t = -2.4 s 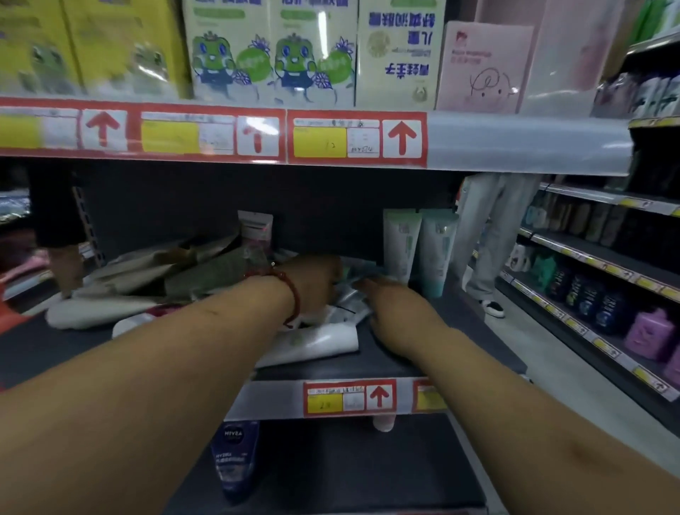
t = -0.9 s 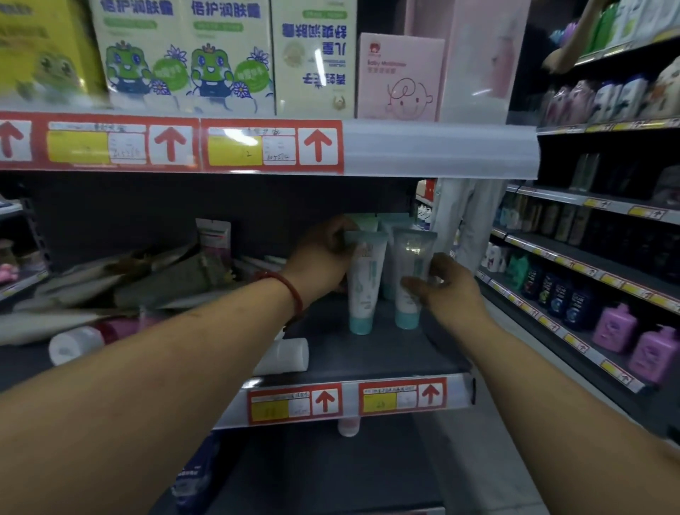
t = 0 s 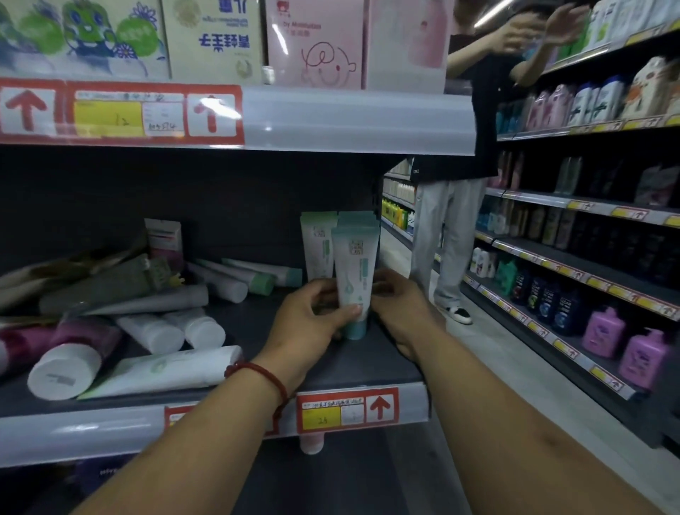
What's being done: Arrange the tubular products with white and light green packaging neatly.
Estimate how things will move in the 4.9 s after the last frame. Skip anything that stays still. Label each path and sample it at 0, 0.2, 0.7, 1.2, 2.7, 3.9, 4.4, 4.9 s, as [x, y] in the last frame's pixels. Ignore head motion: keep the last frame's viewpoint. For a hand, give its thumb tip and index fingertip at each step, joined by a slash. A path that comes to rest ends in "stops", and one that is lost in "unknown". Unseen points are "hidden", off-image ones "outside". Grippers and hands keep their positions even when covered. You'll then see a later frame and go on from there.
white tube with teal cap: [358, 221] [359, 222] [360, 221] [364, 220] hidden [354, 266] stops
left hand: [359, 309]/[349, 283] [359, 320]/[348, 292] [362, 314]/[355, 289] [369, 313]/[360, 292] [153, 330]/[163, 303] [208, 270]/[224, 263] [205, 264]/[217, 263] [193, 255]/[204, 256]
right hand: [360, 295]/[361, 278] [363, 299]/[364, 282] [366, 292]/[367, 278] [380, 292]/[371, 281] [245, 348]/[266, 289] [241, 295]/[275, 261] [254, 294]/[270, 269] [274, 294]/[270, 272]

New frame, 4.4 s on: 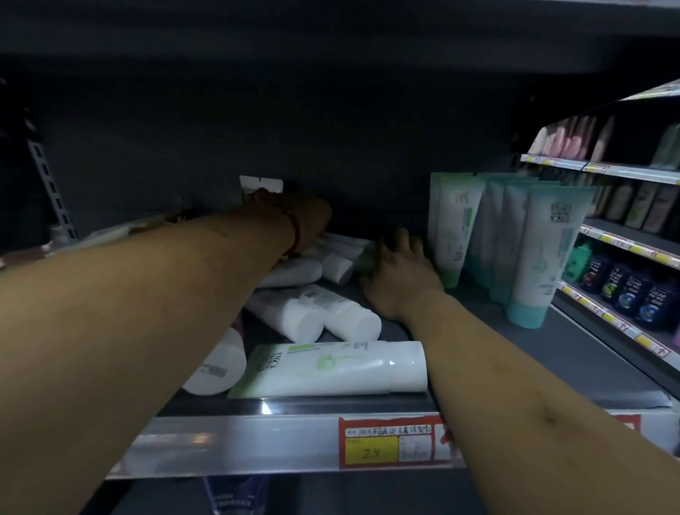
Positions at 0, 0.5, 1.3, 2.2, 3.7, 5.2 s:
white tube with green cap: [346, 252] [336, 248] [279, 212] [440, 252] [473, 244] [479, 244]
white tube with teal cap: [354, 241] [355, 249] [358, 266] [540, 268] [552, 269] [551, 266]
left hand: [303, 233]/[314, 233] [298, 222]/[308, 223] [275, 146]/[273, 146] [439, 169]/[447, 169] [481, 277]/[449, 244] [479, 269]/[452, 260]
right hand: [368, 270]/[380, 242] [390, 272]/[382, 245] [353, 295]/[382, 286] [584, 326]/[573, 335] [554, 335]/[570, 328] [547, 338]/[566, 312]

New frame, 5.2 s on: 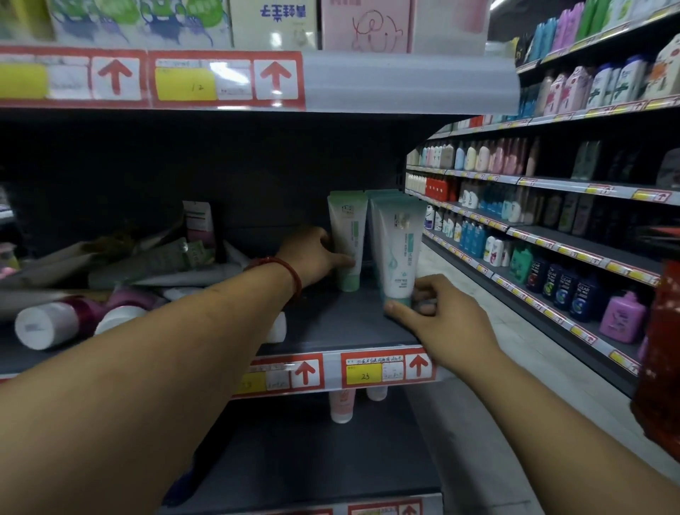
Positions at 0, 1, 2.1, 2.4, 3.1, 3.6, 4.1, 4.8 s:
white tube with green cap: [348, 242] [331, 229] stops
white and lime tube with white cap: [276, 327] [241, 325] [276, 266] [285, 256] [300, 249] [295, 253] [304, 253] [301, 234]
white and lime tube with white cap: [235, 301] [235, 301] [235, 301] [236, 300] [210, 265] [203, 239] [188, 218] [226, 219]
left hand: [356, 261]/[339, 257] [114, 320]/[136, 293] [139, 295]/[142, 264] [215, 300]/[230, 271] [220, 283]/[230, 251] [201, 244]/[204, 242] [198, 231]/[213, 236] [246, 243]/[243, 233]
right hand: [387, 304]/[411, 287] [217, 347]/[232, 292] [258, 306]/[279, 284] [272, 291]/[292, 272] [287, 272]/[298, 262] [277, 285]/[298, 257] [280, 284]/[300, 272] [286, 262]/[295, 267]

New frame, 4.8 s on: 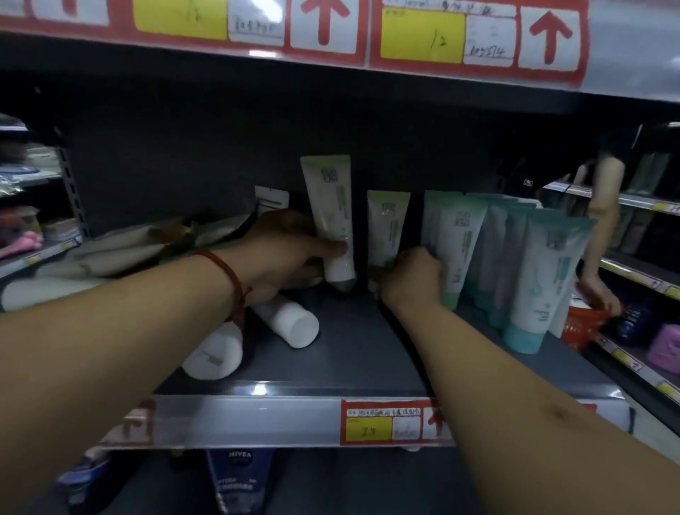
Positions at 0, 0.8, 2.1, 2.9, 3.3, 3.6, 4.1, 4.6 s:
white and lime tube with white cap: [385, 236] [390, 231] [399, 193] hidden hidden hidden hidden hidden
white and lime tube with white cap: [331, 218] [344, 230] [400, 250] [396, 244] [395, 243] [392, 227] stops
white and lime tube with white cap: hidden hidden [275, 280] [275, 280] [275, 280] [275, 280] [276, 279] [244, 242]
white and lime tube with white cap: [336, 283] [336, 283] [336, 283] [336, 283] [336, 283] [336, 283] [290, 262] [279, 258]
left hand: [348, 248]/[338, 233] [349, 267]/[336, 241] [340, 249]/[380, 270] [347, 237]/[373, 266] [351, 231]/[369, 265] [346, 225]/[358, 226] [239, 290]/[241, 286] [220, 215]/[211, 219]
right hand: [370, 269]/[381, 276] [380, 282]/[387, 281] [466, 241]/[409, 271] [443, 237]/[405, 258] [431, 248]/[405, 271] [386, 287]/[380, 280] [328, 272]/[332, 273] [338, 276]/[341, 278]

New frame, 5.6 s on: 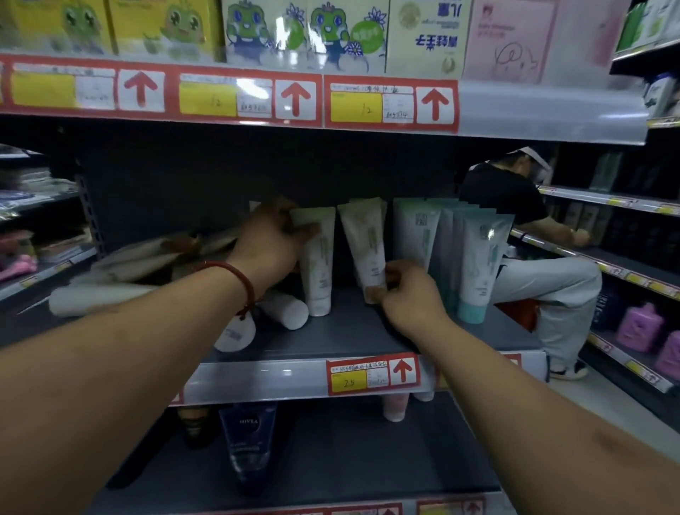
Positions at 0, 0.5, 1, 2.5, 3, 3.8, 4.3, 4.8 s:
white and lime tube with white cap: [316, 260] [323, 260] [333, 261] [366, 248] [366, 248] [366, 248] [366, 248] hidden
white and lime tube with white cap: [365, 250] [383, 251] [381, 248] hidden hidden hidden hidden hidden
white and lime tube with white cap: [283, 308] [283, 308] [283, 308] [283, 308] [270, 302] [275, 277] [344, 244] [374, 267]
left hand: [318, 222]/[305, 211] [331, 279]/[324, 258] [337, 283]/[327, 265] [212, 306]/[195, 283] [51, 323]/[79, 300] [66, 315]/[67, 293] [342, 274]/[329, 285] [380, 298]/[368, 286]
right hand: [371, 287]/[381, 265] [370, 289]/[379, 276] [365, 289]/[376, 286] [325, 317]/[333, 288] [266, 312]/[283, 295] [315, 310]/[314, 285] [350, 298]/[357, 277] [361, 312]/[385, 283]

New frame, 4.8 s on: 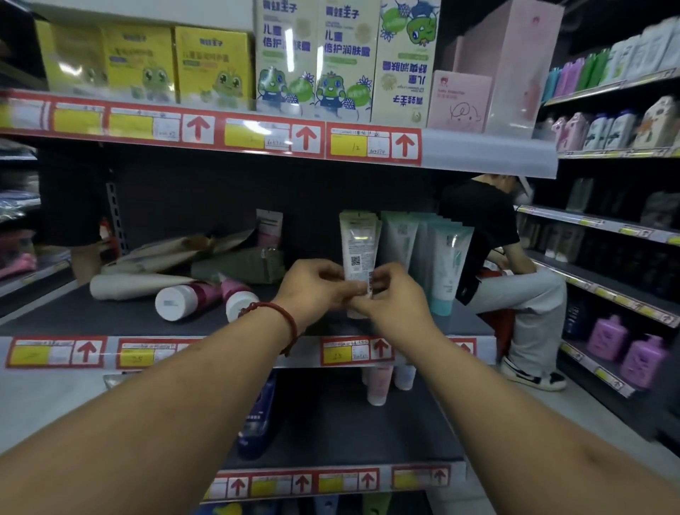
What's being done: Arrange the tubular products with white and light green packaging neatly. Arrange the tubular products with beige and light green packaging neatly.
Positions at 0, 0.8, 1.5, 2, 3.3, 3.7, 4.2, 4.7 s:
beige tube with gold end: hidden hidden hidden hidden [168, 240] [168, 241] [152, 217] [158, 208]
beige tube with gold end: hidden hidden hidden hidden [164, 252] [161, 252] [166, 250] [150, 244]
left hand: [364, 288]/[355, 280] [367, 311]/[359, 291] [342, 295]/[332, 277] [189, 286]/[186, 253] [109, 271]/[130, 248] [113, 268]/[130, 248] [124, 273]/[136, 252] [117, 271]/[119, 254]
right hand: [348, 299]/[368, 277] [367, 299]/[367, 278] [382, 291]/[389, 277] [284, 291]/[290, 247] [211, 238]/[206, 226] [206, 237]/[200, 233] [152, 194]/[159, 190] [159, 192]/[172, 187]

